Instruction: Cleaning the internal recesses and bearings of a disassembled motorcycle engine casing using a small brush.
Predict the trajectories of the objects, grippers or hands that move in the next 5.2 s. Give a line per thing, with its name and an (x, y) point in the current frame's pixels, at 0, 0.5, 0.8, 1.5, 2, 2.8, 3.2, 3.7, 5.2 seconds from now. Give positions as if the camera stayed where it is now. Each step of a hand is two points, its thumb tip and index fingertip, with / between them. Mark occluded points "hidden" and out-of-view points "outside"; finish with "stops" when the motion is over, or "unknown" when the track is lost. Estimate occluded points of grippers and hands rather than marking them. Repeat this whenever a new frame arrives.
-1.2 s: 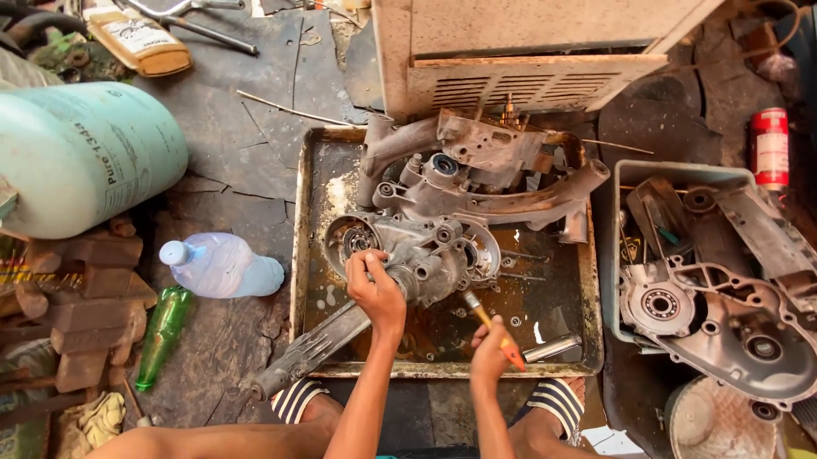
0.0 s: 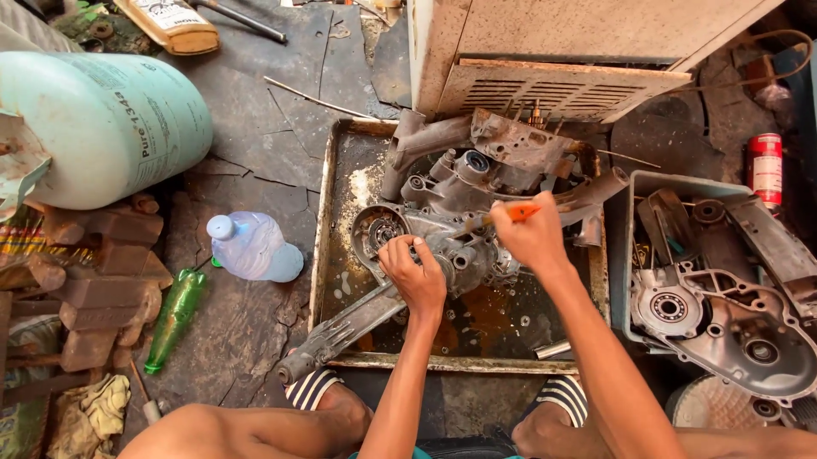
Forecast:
small orange-handled brush: (503, 215) (510, 228) (523, 230) (538, 256) (515, 285) (514, 268) (531, 320) (503, 337) (484, 322)
left hand: (411, 241)/(420, 246) (419, 241)/(422, 248) (417, 242)/(422, 248) (418, 240)/(422, 247) (419, 241)/(422, 248) (413, 239)/(420, 247) (411, 239)/(419, 248) (399, 246)/(418, 246) (401, 295)/(388, 278)
right hand: (493, 217)/(510, 243) (506, 221)/(521, 247) (520, 224)/(530, 249) (533, 247)/(531, 270) (502, 267)/(501, 293) (506, 255)/(509, 283) (535, 309)/(524, 327) (510, 328)/(500, 350) (489, 306)/(478, 337)

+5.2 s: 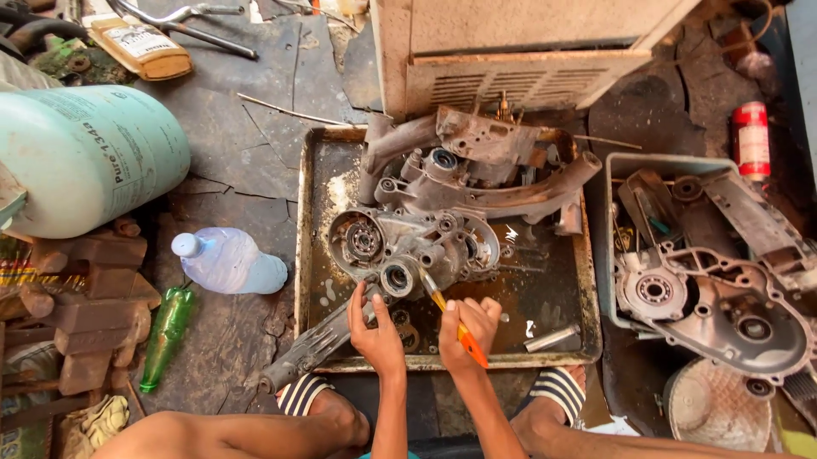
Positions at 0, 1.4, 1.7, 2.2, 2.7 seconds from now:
small orange-handled brush: (452, 316) (407, 334) (416, 325) (417, 324) (419, 346)
left hand: (372, 297)/(359, 281) (377, 296)/(376, 286) (374, 297)/(373, 285) (367, 304)/(368, 293) (377, 298)/(374, 289)
right hand: (455, 300)/(448, 331) (398, 316)/(413, 322) (401, 308)/(419, 319) (398, 308)/(419, 321) (414, 330)/(425, 348)

